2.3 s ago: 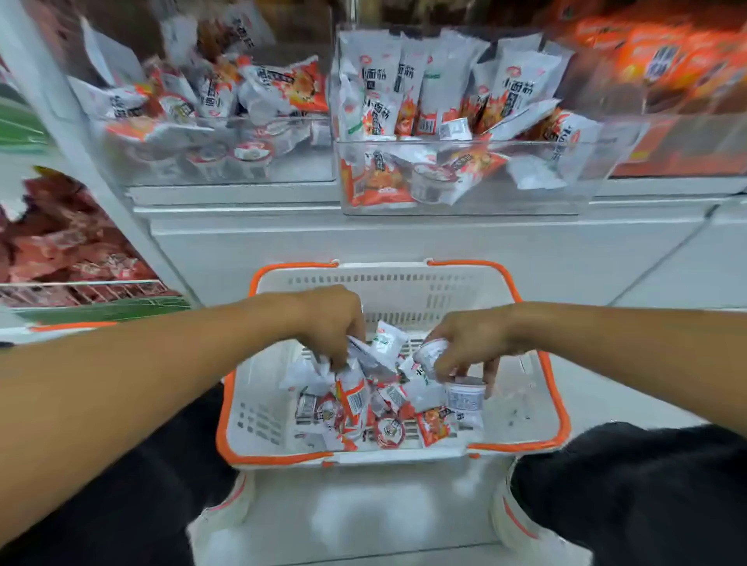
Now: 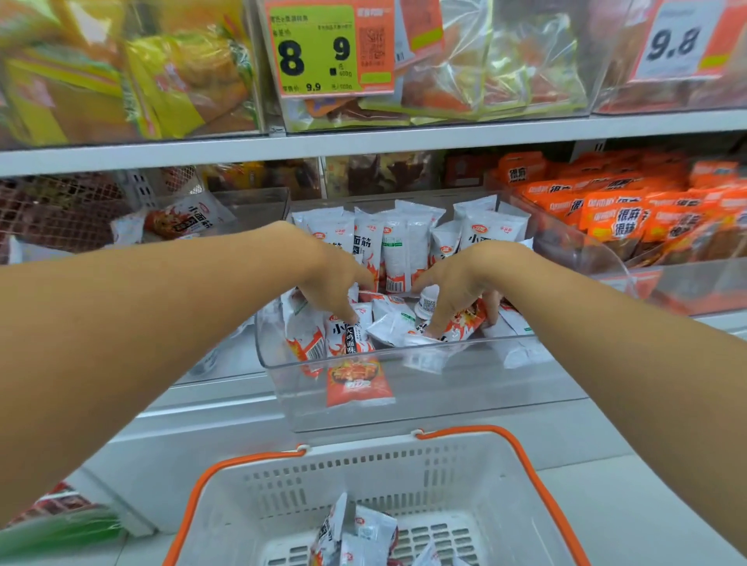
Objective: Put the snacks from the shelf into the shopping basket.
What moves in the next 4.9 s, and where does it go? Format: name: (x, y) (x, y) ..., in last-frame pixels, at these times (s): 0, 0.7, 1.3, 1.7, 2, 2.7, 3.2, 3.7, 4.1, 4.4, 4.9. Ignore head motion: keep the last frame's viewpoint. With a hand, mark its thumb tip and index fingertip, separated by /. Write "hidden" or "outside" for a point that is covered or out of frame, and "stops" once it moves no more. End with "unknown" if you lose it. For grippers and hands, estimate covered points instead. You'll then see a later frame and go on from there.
handful of white and orange snack packets: (333, 321) (334, 304) (289, 231) (195, 500) outside hidden hidden hidden hidden hidden hidden
handful of snack packets with a cup: (441, 315) (445, 302) (476, 284) (438, 471) outside hidden hidden hidden hidden hidden hidden
handful of white and orange snack packets: hidden hidden hidden hidden (347, 345) (347, 345) (361, 308) (356, 288) (353, 287) (355, 282) (332, 559)
handful of snack packets with a cup: hidden hidden hidden hidden hidden hidden (427, 308) (435, 262) (420, 261) (436, 225) (517, 311)
left hand: (353, 322)/(373, 280) (319, 279)/(327, 284) (284, 209)/(283, 198) (224, 396)/(228, 389) outside (387, 280)/(375, 272) (331, 310)/(343, 284) (338, 303)/(366, 210) (339, 294)/(367, 222) (337, 267)/(358, 243) (327, 446)/(333, 416)
right hand: (427, 338)/(417, 288) (460, 321)/(424, 289) (518, 306)/(458, 246) (494, 529)/(387, 408) outside (408, 287)/(427, 272) (432, 331)/(425, 300) (426, 283)/(419, 243) (415, 285)/(411, 249) (446, 267)/(441, 222) (618, 470)/(536, 339)

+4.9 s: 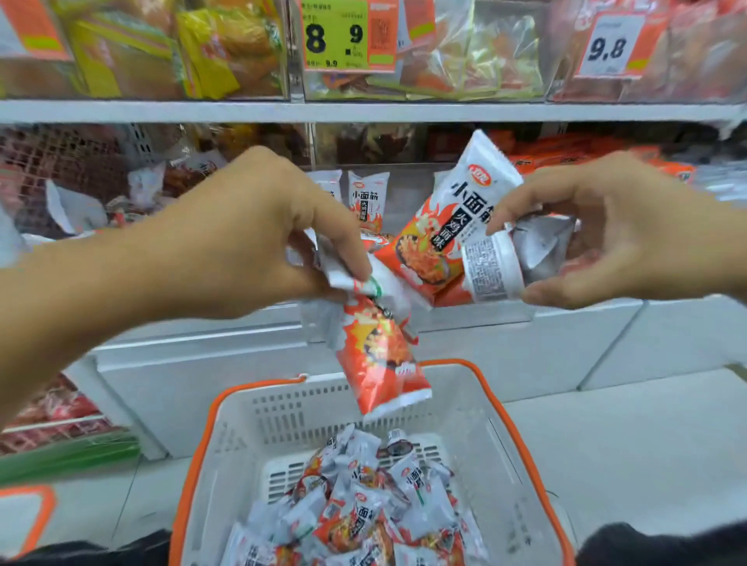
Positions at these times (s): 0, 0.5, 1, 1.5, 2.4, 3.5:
handful of white and orange snack packets: (373, 338) (320, 533) (333, 485) (319, 458) (319, 458) hidden
handful of snack packets with a cup: (479, 233) (420, 436) (413, 461) (381, 443) (381, 443) hidden
handful of white and orange snack packets: hidden (340, 251) (340, 251) (340, 251) (349, 264) hidden
handful of white and orange snack packets: hidden (447, 262) (447, 262) (447, 262) (433, 246) hidden
left hand: (364, 295)/(368, 276) (303, 470)/(338, 494) (332, 451)/(350, 438) (387, 218)/(362, 223) (357, 268)/(365, 248) (394, 220)/(386, 199)
right hand: (523, 296)/(487, 239) (462, 513)/(422, 459) (430, 498)/(399, 456) (439, 234)/(447, 230) (459, 240)/(455, 233) (476, 229)/(468, 188)

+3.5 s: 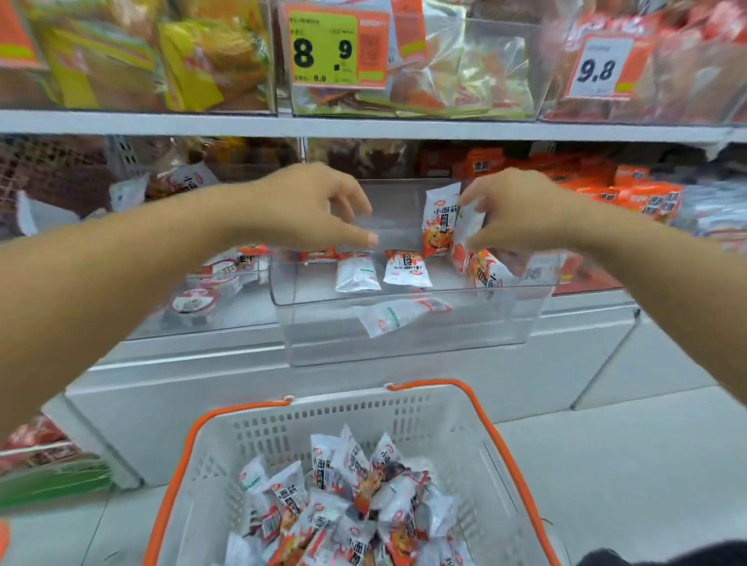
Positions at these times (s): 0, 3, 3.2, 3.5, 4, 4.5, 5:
white shopping basket with orange handles: (348, 488) (348, 488) (348, 488) (348, 488) (348, 488) (369, 504) (353, 522)
white and orange snack packet: hidden hidden (327, 234) (367, 197) (337, 478) (323, 494) (323, 494)
pair of white and orange snack packets: hidden (399, 280) (394, 272) (425, 226) (394, 500) (393, 517) (393, 517)
right hand: (467, 248)/(459, 206) (410, 280)/(393, 261) (398, 269)/(388, 253) (421, 237)/(411, 223) (411, 501)/(387, 428) (495, 456)/(499, 456) (374, 438)/(391, 431)

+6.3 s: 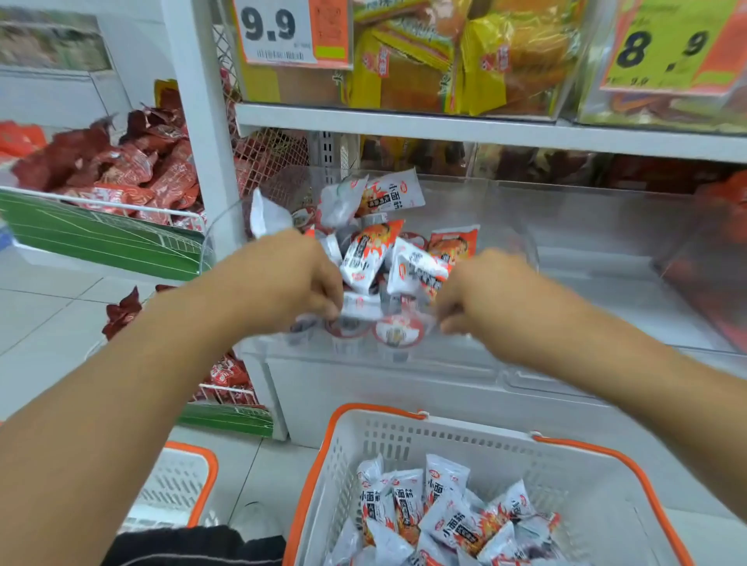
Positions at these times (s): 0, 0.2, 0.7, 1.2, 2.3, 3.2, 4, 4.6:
handful of snack packets and cups: (368, 253) (368, 253) (363, 268) (362, 246) (482, 529) hidden hidden hidden
handful of snack packets and cups: (426, 266) (426, 266) (420, 289) (436, 282) outside hidden hidden hidden
handful of snack cups with a packet: hidden hidden hidden hidden hidden (313, 254) (336, 262) (332, 263)
left hand: (331, 313)/(334, 311) (349, 311)/(332, 301) (370, 274)/(352, 234) (362, 266)/(335, 255) (475, 554)/(491, 497) (356, 306)/(323, 247) (358, 307)/(334, 251) (343, 294)/(336, 250)
right hand: (453, 321)/(448, 324) (425, 328)/(451, 327) (401, 301)/(372, 240) (400, 264)/(393, 231) outside/(518, 489) (369, 296)/(336, 217) (369, 270)/(350, 236) (354, 278)/(343, 257)

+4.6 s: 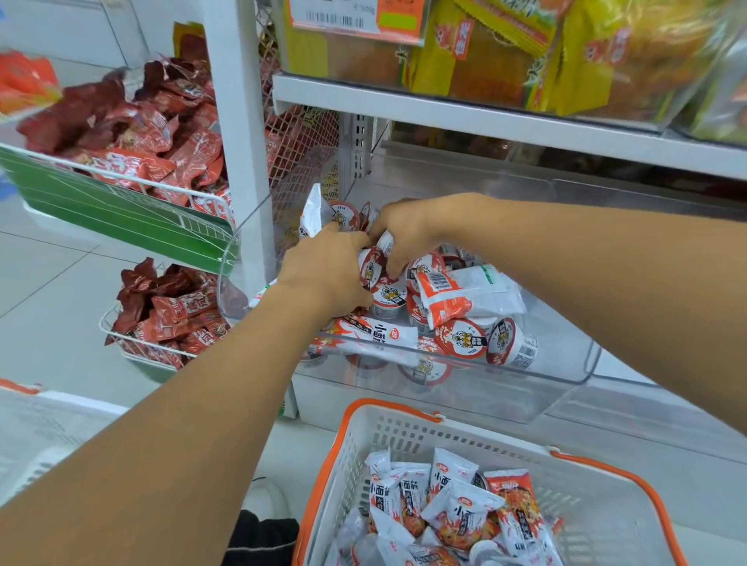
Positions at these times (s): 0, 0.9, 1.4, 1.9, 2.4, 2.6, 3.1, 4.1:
handful of snack cups with a packet: (364, 263) (371, 251) (453, 251) outside hidden hidden hidden hidden
handful of small snack cups: (391, 247) (412, 229) (547, 289) outside hidden hidden hidden hidden
handful of white and orange snack packets: (371, 336) (371, 336) (371, 336) (371, 336) (371, 336) (371, 336) (365, 302) (527, 527)
snack packet with cups: (467, 294) (467, 294) (467, 294) (467, 294) (467, 294) (467, 294) (429, 298) outside
left hand: (375, 299)/(369, 247) (379, 265)/(371, 232) (473, 278)/(476, 235) outside (559, 336)/(521, 333) (422, 311)/(324, 289) (354, 312)/(339, 272) (509, 544)/(518, 497)
right hand: (387, 280)/(375, 252) (414, 248)/(416, 223) (540, 315)/(538, 280) outside (599, 493)/(597, 485) (468, 308)/(454, 265) (445, 343)/(408, 275) outside/(546, 539)

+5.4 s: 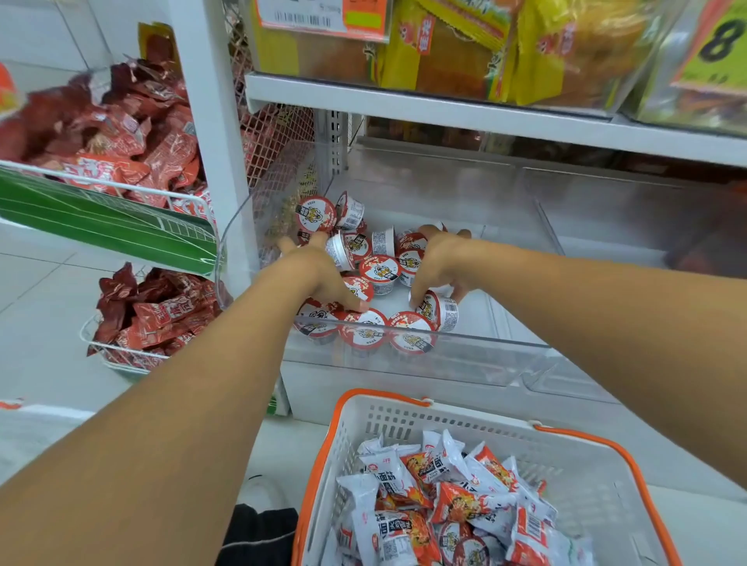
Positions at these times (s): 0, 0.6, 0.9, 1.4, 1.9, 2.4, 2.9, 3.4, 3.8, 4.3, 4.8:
handful of small snack cups: (336, 253) (328, 257) (332, 255) (370, 224) (502, 518) hidden hidden hidden hidden hidden hidden
handful of small snack cups: (414, 254) (415, 253) (419, 248) (442, 236) (578, 546) hidden hidden hidden hidden hidden hidden
handful of small snack cups: hidden hidden hidden (349, 314) (349, 314) (351, 315) (353, 316) (389, 299) (400, 293) (397, 281) (434, 234)
handful of small snack cups: hidden hidden hidden (430, 325) (430, 325) (431, 329) (432, 332) (460, 308) (451, 312) (456, 288) (499, 294)
left hand: (369, 306)/(317, 229) (355, 269)/(321, 241) (362, 264)/(335, 245) (381, 242)/(367, 225) (498, 554)/(508, 523) (537, 357)/(517, 369) (372, 336)/(334, 292) (427, 328)/(390, 273) (420, 314)/(391, 272) (406, 303)/(385, 263) (443, 265)/(435, 225)
right hand: (409, 310)/(425, 235) (414, 300)/(415, 239) (417, 285)/(416, 240) (433, 261)/(426, 203) outside/(525, 517) (525, 508)/(502, 485) (393, 356)/(412, 305) (435, 319)/(442, 279) (424, 323)/(430, 275) (432, 290)/(434, 268) (466, 275)/(455, 250)

